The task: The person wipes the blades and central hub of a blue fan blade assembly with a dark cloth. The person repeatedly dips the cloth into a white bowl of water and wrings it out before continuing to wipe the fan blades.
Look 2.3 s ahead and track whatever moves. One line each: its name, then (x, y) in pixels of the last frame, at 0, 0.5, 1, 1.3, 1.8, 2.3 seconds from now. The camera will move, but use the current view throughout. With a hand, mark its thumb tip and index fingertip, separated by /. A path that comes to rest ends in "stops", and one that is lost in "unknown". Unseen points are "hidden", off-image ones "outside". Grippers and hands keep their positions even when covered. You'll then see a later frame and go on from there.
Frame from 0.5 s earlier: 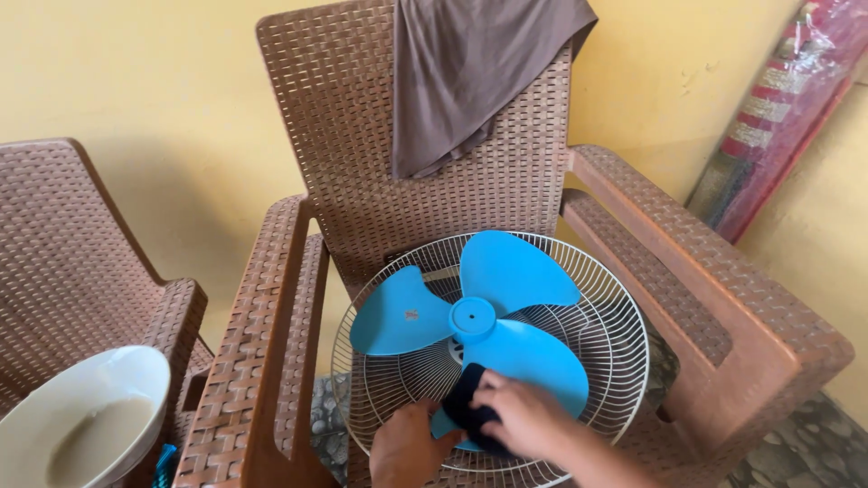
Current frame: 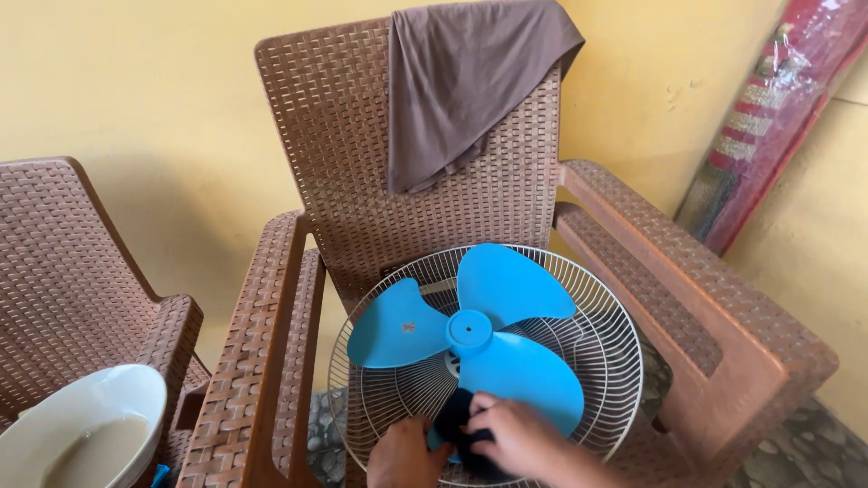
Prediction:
dark cloth: (464, 431) (477, 429) (464, 429) (493, 375) (490, 375) (480, 370)
blue fan blade assembly with wire guard: (469, 331) (470, 332) (471, 325) (450, 321) stops
right hand: (484, 453)/(478, 436) (507, 444)/(499, 431) (482, 441)/(479, 429) (494, 376)/(493, 371) (490, 393)/(493, 376) (482, 384)/(484, 369)

